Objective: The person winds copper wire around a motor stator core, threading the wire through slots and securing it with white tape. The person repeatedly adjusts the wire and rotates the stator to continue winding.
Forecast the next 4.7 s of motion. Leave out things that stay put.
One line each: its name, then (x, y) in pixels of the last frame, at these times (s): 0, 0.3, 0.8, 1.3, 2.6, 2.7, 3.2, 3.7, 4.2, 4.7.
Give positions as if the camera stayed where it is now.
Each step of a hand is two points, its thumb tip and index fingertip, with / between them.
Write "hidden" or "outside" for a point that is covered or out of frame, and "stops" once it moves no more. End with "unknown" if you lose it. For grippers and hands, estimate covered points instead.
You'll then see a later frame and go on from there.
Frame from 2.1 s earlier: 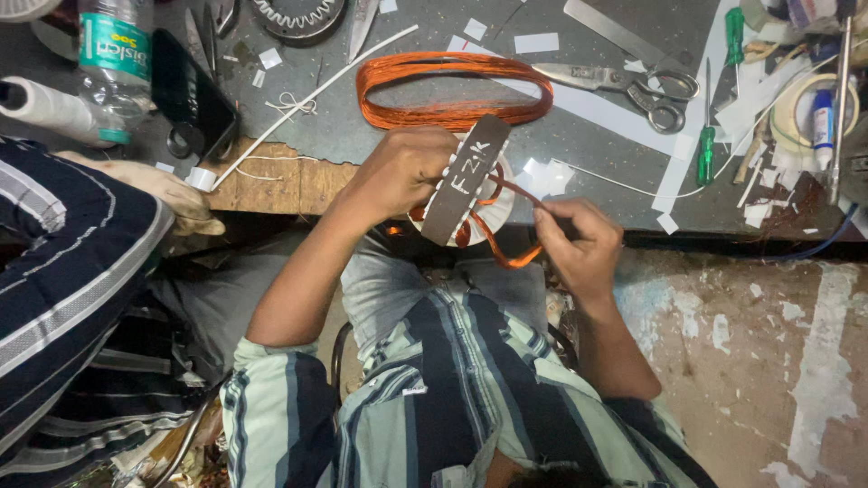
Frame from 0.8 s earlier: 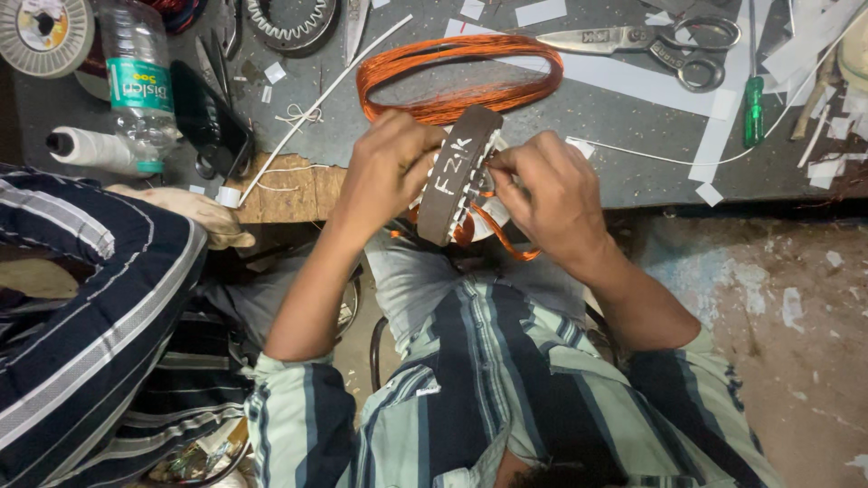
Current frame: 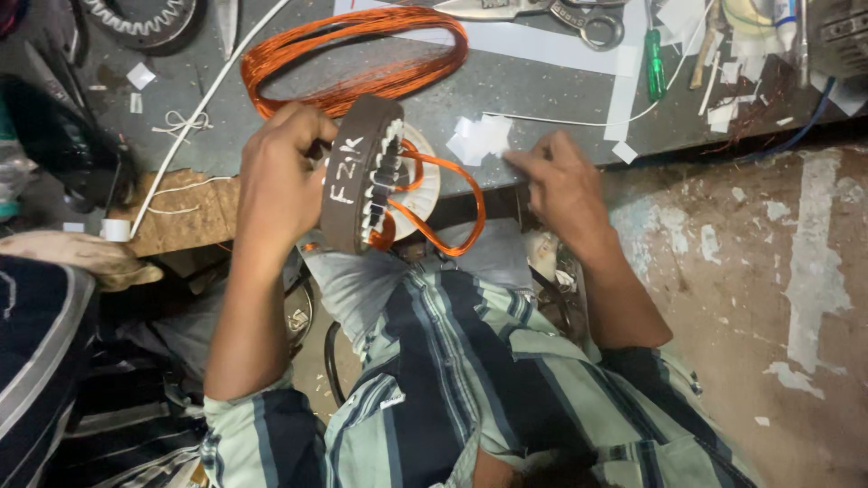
brown stator core marked F2K: (361, 174) (363, 175) (358, 175) (360, 178) (369, 167) (372, 169) (347, 179) (329, 181) (328, 186) (359, 181)
small copper wire coil: (437, 203) (439, 206) (433, 205) (431, 210) (424, 228) (422, 227) (429, 206) (398, 232) (416, 229) (434, 233)
small white insulation paper piece: (499, 146) (535, 134) (541, 164) (525, 159) hidden hidden hidden hidden hidden hidden
left hand: (353, 144)/(327, 141) (356, 148)/(334, 144) (353, 153)/(329, 143) (350, 151)/(329, 145) (348, 149)/(335, 139) (335, 164)/(339, 148) (287, 183)/(290, 151) (375, 222)/(272, 234) (353, 199)/(273, 241) (412, 290)/(416, 247)
right hand: (534, 177)/(509, 158) (510, 200)/(528, 144) (555, 163)/(549, 149) (530, 168)/(530, 143) (405, 167)/(404, 158) (416, 184)/(411, 165) (429, 173)/(426, 153) (432, 218)/(412, 194) (456, 224)/(442, 218) (488, 240)/(477, 242)

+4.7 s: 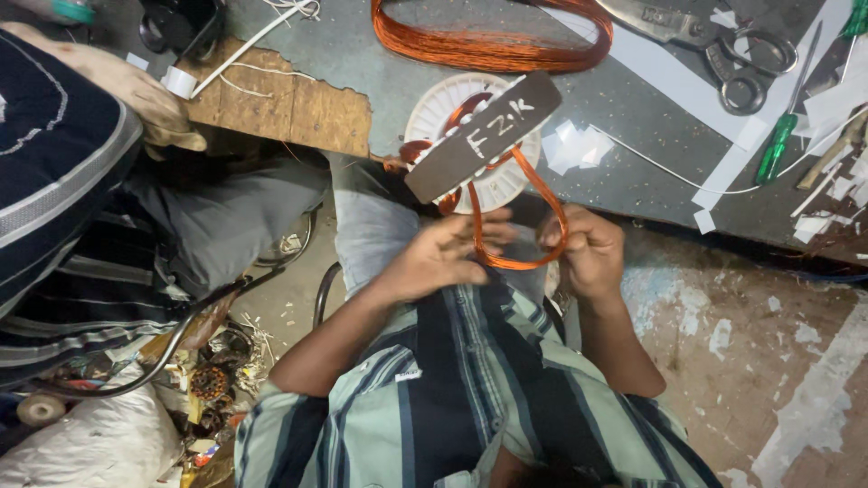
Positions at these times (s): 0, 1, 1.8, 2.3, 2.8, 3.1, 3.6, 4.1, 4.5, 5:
small copper wire coil: (519, 217) (529, 208) (527, 215) (524, 215) (500, 178) (515, 213) (517, 194) (524, 138) (529, 146) (521, 143)
left hand: (478, 265)/(495, 224) (498, 252)/(496, 246) (493, 257)/(493, 248) (470, 283)/(483, 248) (545, 254)/(563, 235) (504, 228)/(498, 216) (441, 125)/(437, 42) (464, 124)/(482, 91) (458, 130)/(469, 108) (461, 137)/(468, 115)
right hand: (574, 243)/(554, 241) (598, 233)/(606, 213) (600, 234)/(572, 232) (586, 250)/(535, 239) (524, 220)/(531, 208) (531, 206)/(542, 196) (488, 209)/(485, 180) (511, 178)/(514, 159) (508, 181)/(529, 170) (503, 187)/(514, 170)

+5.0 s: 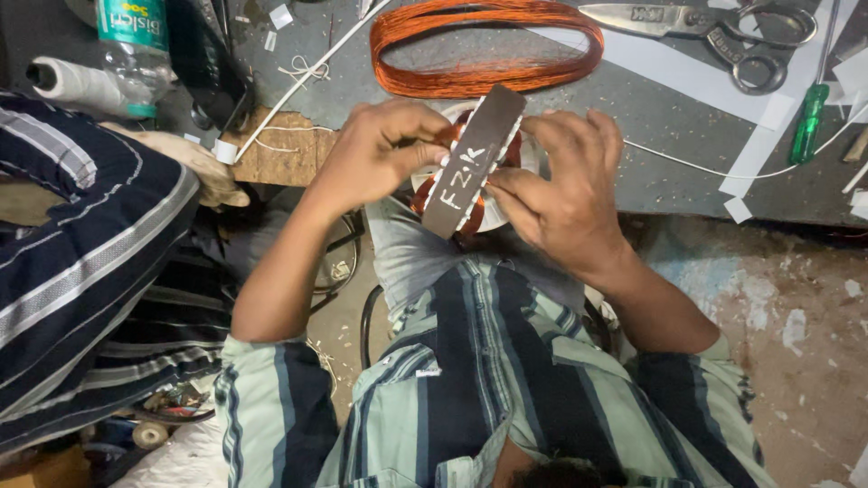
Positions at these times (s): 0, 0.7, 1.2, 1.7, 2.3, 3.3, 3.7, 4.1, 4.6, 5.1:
brown stator core marked F2K: (473, 161) (475, 161) (472, 156) (471, 162) (464, 152) (467, 154) (467, 152) (468, 149) (465, 156) (455, 152)
small copper wire coil: (507, 153) (506, 158) (502, 157) (503, 161) (496, 158) (496, 165) (497, 166) (445, 143) (500, 160) (490, 155)
small white insulation paper piece: hidden hidden hidden hidden (590, 160) (563, 194) (520, 200) hidden hidden hidden
left hand: (448, 155)/(454, 135) (435, 163)/(442, 144) (429, 160)/(442, 143) (436, 165)/(440, 147) (428, 163)/(433, 143) (428, 158)/(436, 143) (429, 158)/(437, 140) (433, 159)/(442, 140) (427, 156)/(431, 138) (420, 149)/(425, 137)
right hand: (498, 196)/(504, 179) (496, 193)/(509, 181) (487, 193)/(506, 176) (489, 189)/(509, 185) (603, 200)/(600, 176) (568, 206)/(574, 188) (529, 203)/(534, 193) (493, 186)/(495, 178) (485, 187)/(487, 177) (484, 194)/(474, 183)

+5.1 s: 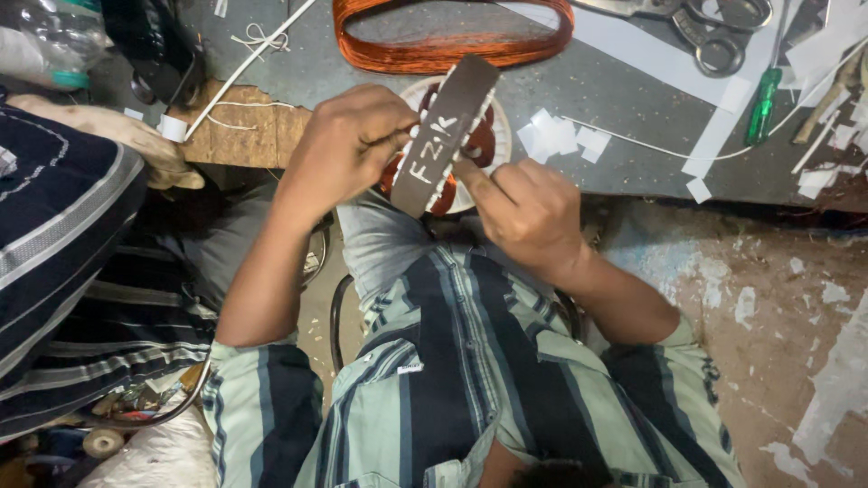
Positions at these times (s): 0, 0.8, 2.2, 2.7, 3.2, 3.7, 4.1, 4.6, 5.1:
brown stator core marked F2K: (443, 136) (461, 113) (446, 131) (436, 131) (431, 136) (425, 152) (468, 123) (463, 121) (457, 126)
small copper wire coil: (479, 138) (482, 106) (468, 151) (464, 147) (458, 152) (453, 167) (488, 130) (491, 114) (479, 117)
left hand: (405, 134)/(410, 120) (448, 193)/(391, 68) (414, 141)/(428, 122) (405, 118)/(407, 101) (410, 113)/(408, 107) (406, 122)/(407, 114) (420, 158)/(404, 11) (444, 109)/(443, 73) (430, 129)/(433, 98)
right hand: (474, 180)/(463, 169) (494, 120)/(493, 87) (507, 150)/(499, 137) (477, 123)/(494, 51) (478, 123)/(469, 54) (474, 131)/(473, 68) (501, 161)/(528, 33) (489, 119)/(510, 62) (496, 116)/(503, 102)

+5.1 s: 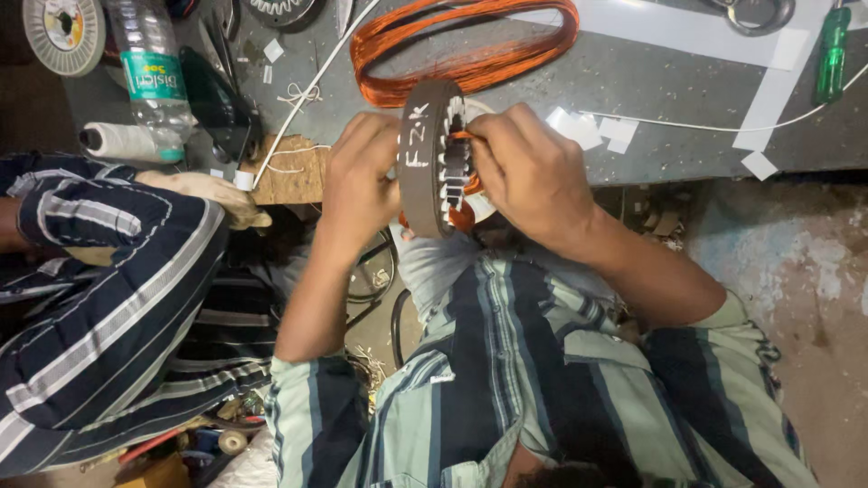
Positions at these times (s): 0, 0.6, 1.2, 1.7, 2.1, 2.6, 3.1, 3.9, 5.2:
brown stator core marked F2K: (431, 157) (418, 163) (424, 158) (415, 153) (410, 144) (418, 161) (418, 161) (418, 161) (419, 141)
small copper wire coil: (464, 141) (454, 147) (463, 164) (457, 173) (452, 161) (467, 162) (467, 162) (467, 162) (455, 159)
small white insulation paper piece: hidden hidden hidden hidden hidden (602, 136) (567, 175) (500, 237) (435, 133)
left hand: (421, 160)/(417, 132) (399, 156)/(401, 126) (406, 164)/(401, 150) (399, 148)/(397, 124) (401, 126)/(396, 120) (319, 214)/(300, 201) (493, 298)/(486, 289) (491, 253)/(497, 229) (401, 126)/(404, 120)
right hand: (473, 141)/(475, 127) (460, 154)/(465, 137) (466, 143)/(469, 130) (463, 144)/(473, 132) (453, 121)/(432, 59) (600, 182)/(607, 142) (557, 211)/(569, 185) (507, 242)/(508, 223) (450, 137)/(447, 124)

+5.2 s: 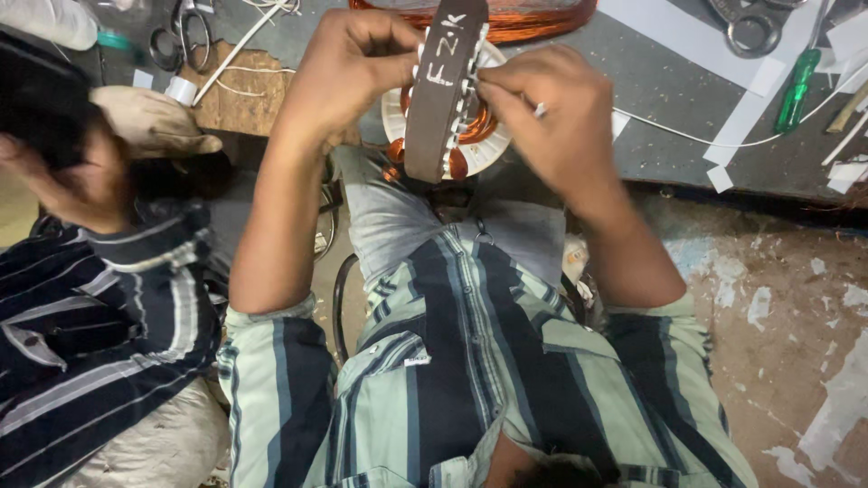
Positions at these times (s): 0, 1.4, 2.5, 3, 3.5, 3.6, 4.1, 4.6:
brown stator core marked F2K: (445, 88) (473, 94) (513, 86) (513, 95) (520, 101) (518, 102) (537, 101) (526, 107)
small copper wire coil: (477, 119) (504, 111) (557, 79) (560, 80) (566, 88) (563, 91) (583, 94) (571, 100)
left hand: (423, 66)/(427, 60) (398, 123)/(408, 77) (454, 177)/(443, 123) (447, 175)/(441, 138) (501, 205)/(470, 152) (505, 205)/(471, 157) (502, 206)/(475, 157) (494, 203)/(472, 157)
right hand: (488, 90)/(489, 74) (524, 140)/(530, 101) (549, 171)/(545, 144) (549, 161)/(556, 152) (500, 192)/(537, 144) (499, 191)/(534, 144) (510, 200)/(552, 154) (501, 207)/(545, 160)

